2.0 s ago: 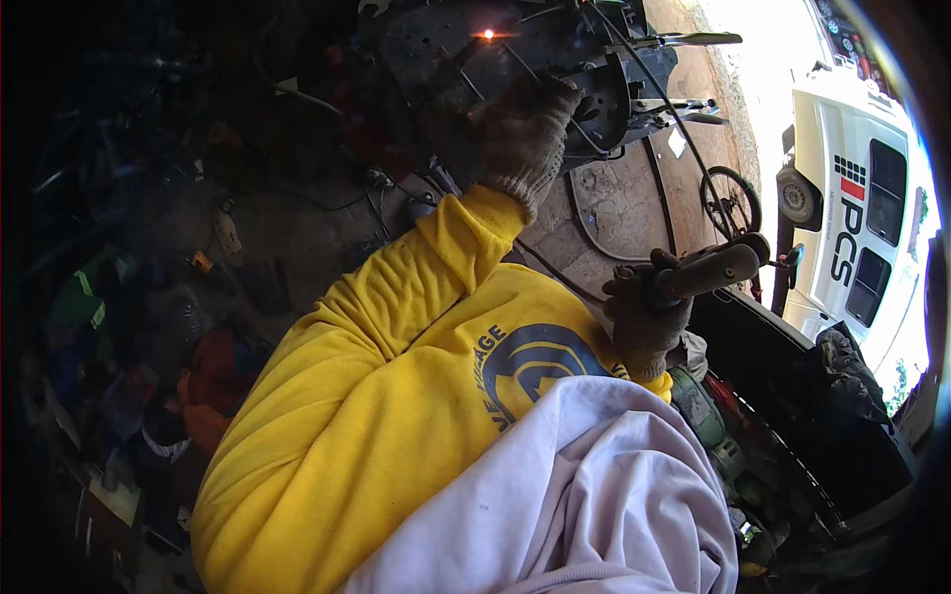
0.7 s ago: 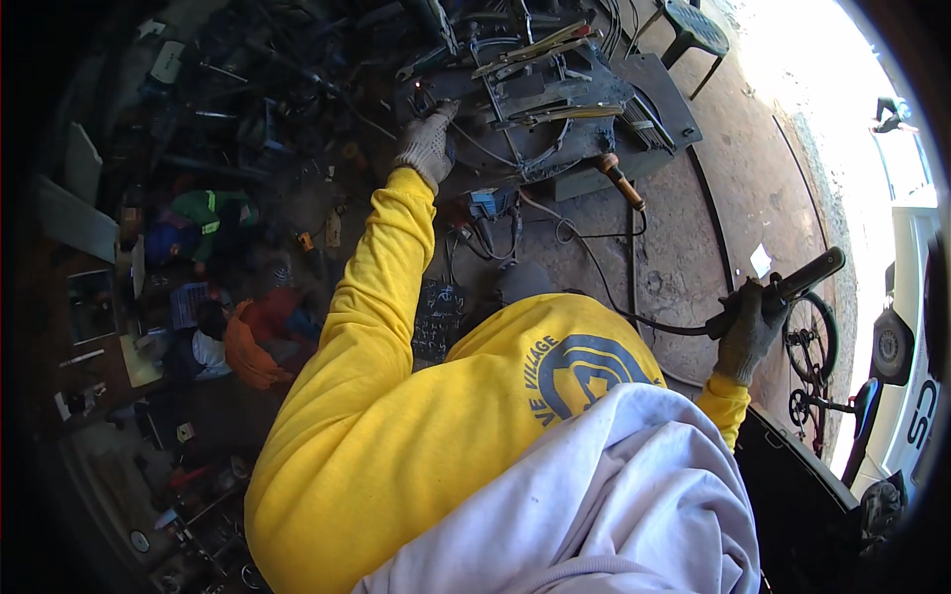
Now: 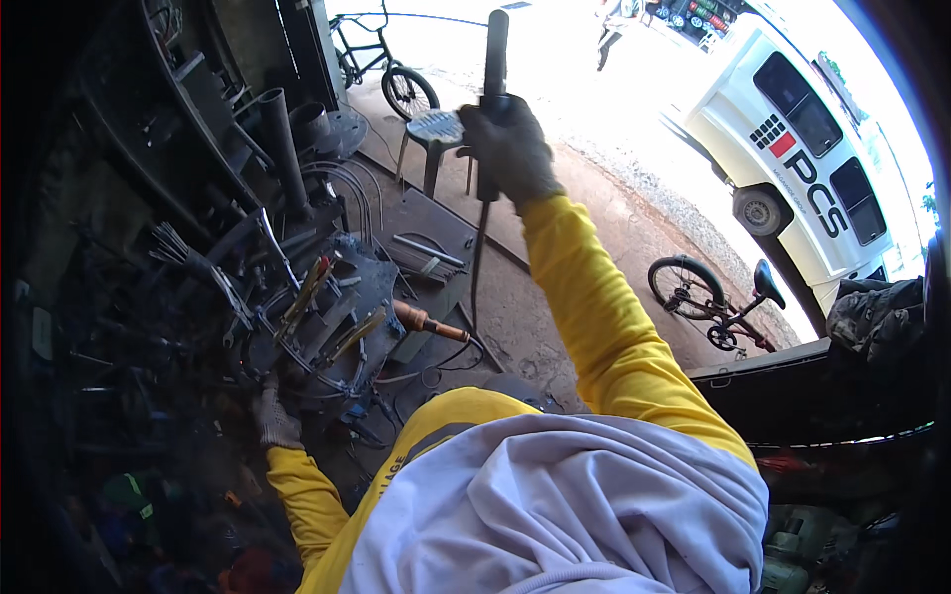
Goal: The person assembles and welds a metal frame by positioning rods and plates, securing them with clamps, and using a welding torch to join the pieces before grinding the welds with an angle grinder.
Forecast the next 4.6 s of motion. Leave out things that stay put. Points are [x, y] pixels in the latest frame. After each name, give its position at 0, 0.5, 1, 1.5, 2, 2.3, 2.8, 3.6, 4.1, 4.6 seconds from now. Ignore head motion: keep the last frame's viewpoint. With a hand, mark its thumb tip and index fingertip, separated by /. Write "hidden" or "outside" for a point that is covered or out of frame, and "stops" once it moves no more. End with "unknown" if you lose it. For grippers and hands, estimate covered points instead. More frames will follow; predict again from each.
black welding electrode holder with cable: [493, 98] [376, 88] [302, 82] [299, 99] [304, 119] stops
left hand: [271, 376]/[273, 368] [285, 415]/[268, 389] [286, 428]/[263, 438] [483, 498]/[471, 497] [451, 401]/[443, 403] [492, 300]/[482, 293] [450, 378]/[440, 361] [534, 449]/[529, 455] [506, 432]/[501, 436] [522, 443]/[514, 449]
right hand: [467, 112]/[481, 114] [354, 70]/[365, 73] [295, 51]/[292, 48] [285, 86]/[286, 79] [471, 308]/[453, 276] [443, 295]/[402, 262] [472, 287]/[414, 268] [283, 152]/[288, 142] [328, 141]/[323, 132] [530, 296]/[539, 298]

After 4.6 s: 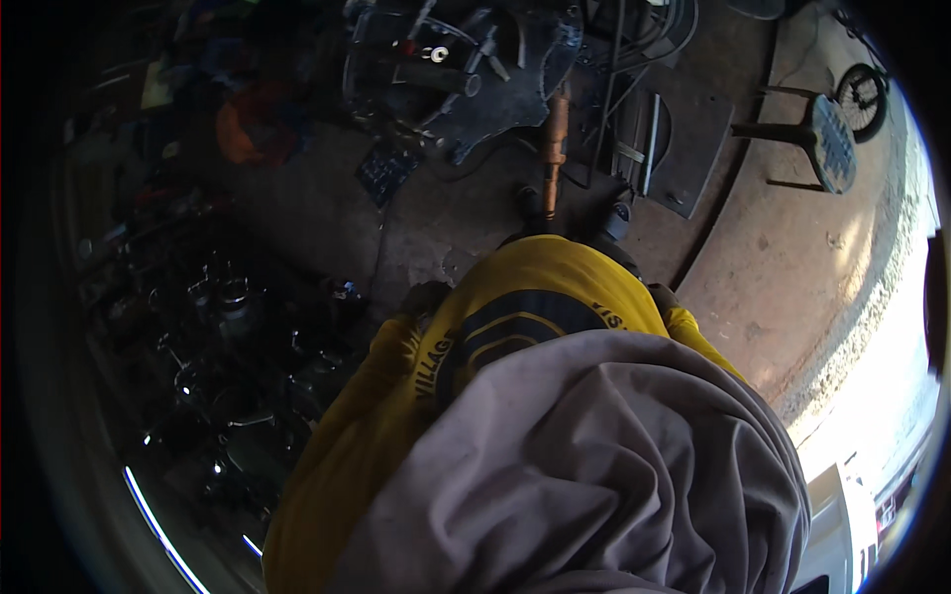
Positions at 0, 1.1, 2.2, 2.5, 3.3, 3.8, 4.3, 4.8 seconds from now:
left hand: [449, 296]/[445, 288] [342, 127]/[347, 124] [342, 123]/[352, 117] [374, 152]/[379, 155] [419, 199]/[421, 205] [421, 213]/[425, 217] [409, 230]/[411, 226] [373, 179]/[376, 177]
right hand: [636, 277]/[639, 285] [661, 228]/[664, 232] [604, 241]/[614, 241] [597, 249]/[607, 254] [580, 274]/[593, 277] [586, 256]/[595, 258] [577, 207]/[588, 201] [597, 197]/[608, 190]

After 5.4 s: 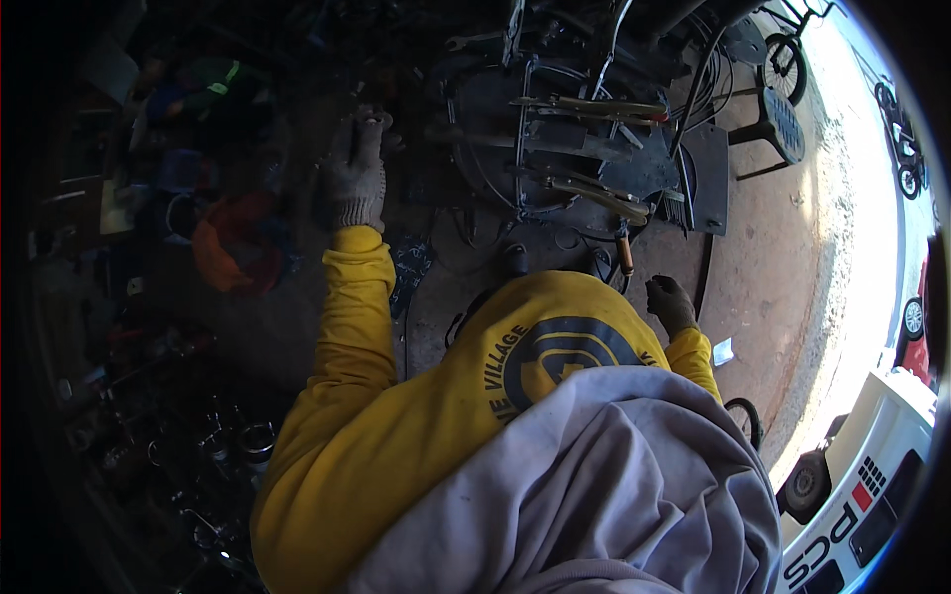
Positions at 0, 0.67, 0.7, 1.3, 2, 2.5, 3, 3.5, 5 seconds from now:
left hand: [369, 121]/[371, 110] [392, 130]/[396, 122] [393, 131]/[396, 122] [393, 161]/[391, 160] [394, 279]/[381, 284] [456, 356]/[443, 361] [484, 337]/[475, 338] [488, 329]/[478, 328] [577, 273]/[577, 257]
right hand: [647, 282]/[651, 278] [628, 303]/[632, 304] [630, 302]/[634, 304] [641, 292]/[640, 296] [679, 230]/[678, 235] [677, 192]/[684, 195] [686, 189]/[692, 196] [724, 202]/[726, 202] [583, 257]/[585, 244]

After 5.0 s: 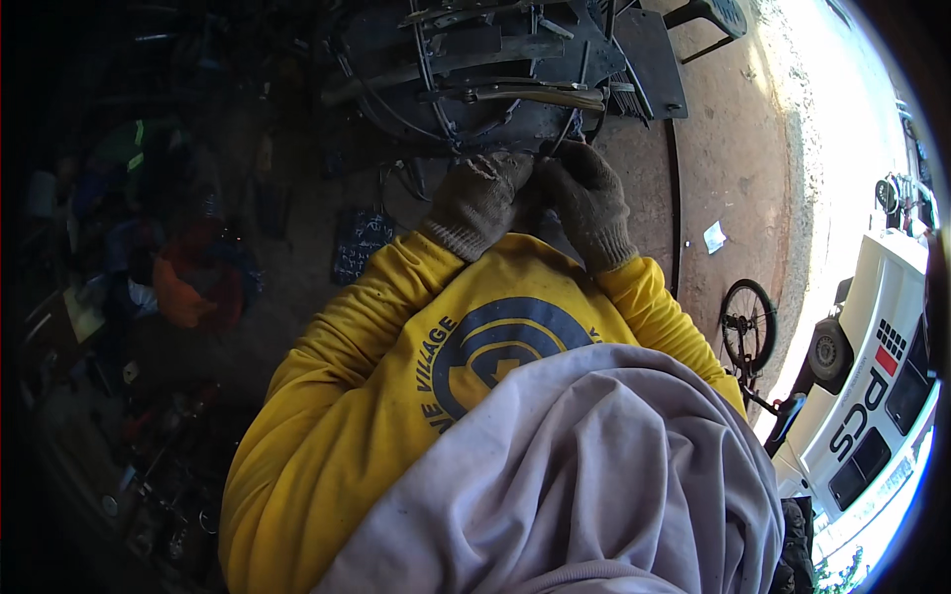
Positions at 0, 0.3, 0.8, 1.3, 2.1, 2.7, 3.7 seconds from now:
short thin metal rod: [562, 138] [528, 163] hidden hidden hidden hidden hidden
left hand: [541, 190]/[535, 172] [488, 187]/[491, 168] [371, 141]/[374, 123] [481, 76]/[516, 54] [469, 62]/[510, 51] [500, 53]/[523, 51] [512, 53]/[526, 45]
right hand: [542, 170]/[540, 156] [541, 144]/[538, 139] [502, 109]/[497, 105] [482, 111]/[479, 105] [464, 117]/[462, 108] [560, 123]/[548, 111] [485, 118]/[485, 112]

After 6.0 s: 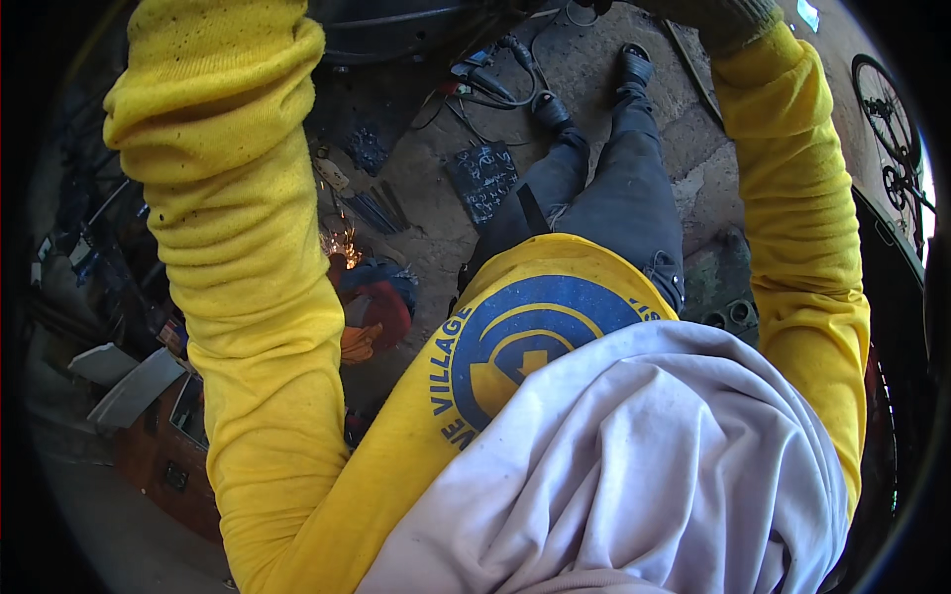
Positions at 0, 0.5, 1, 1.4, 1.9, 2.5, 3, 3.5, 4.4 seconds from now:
right hand: outside [693, 65]/[700, 44] [651, 171]/[657, 168] [649, 169]/[654, 167] [653, 175]/[659, 174] [653, 170]/[658, 169] [660, 175]/[664, 175] [661, 163]/[666, 163] unknown

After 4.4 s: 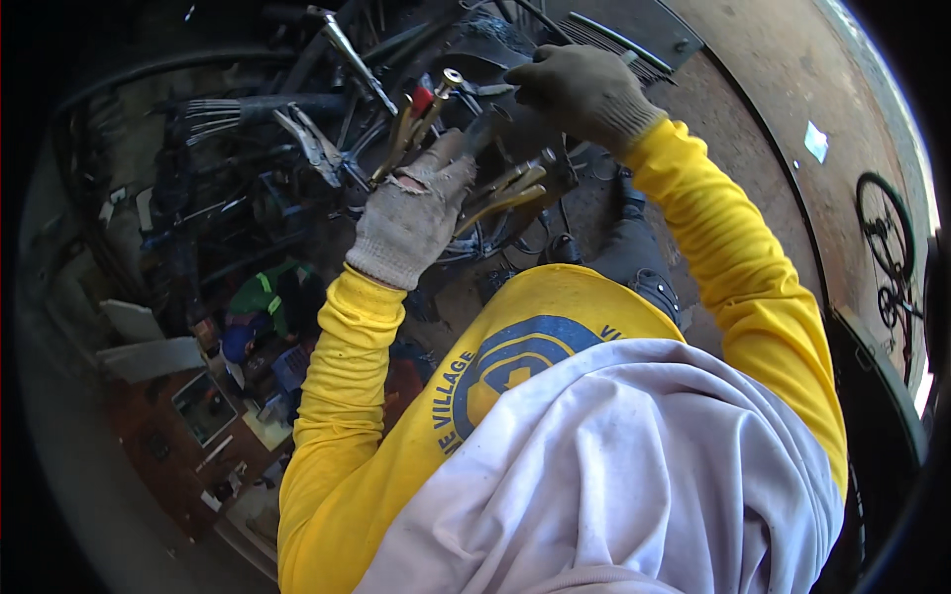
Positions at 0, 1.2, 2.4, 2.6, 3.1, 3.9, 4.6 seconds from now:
short thin metal rod: [502, 89] [454, 90] [439, 95] [434, 101] [500, 101] [589, 140] [684, 199]
left hand: [451, 188]/[467, 162] [455, 227]/[471, 190] [458, 226]/[475, 181] [457, 221]/[473, 177] [457, 214]/[472, 174] [464, 200]/[476, 160] [667, 280]/[665, 247]
right hand: [523, 85]/[514, 71] [476, 81]/[463, 72] [466, 87]/[448, 76] [463, 93]/[444, 83] [512, 108]/[514, 93] [460, 123]/[457, 110] [683, 206]/[662, 206]

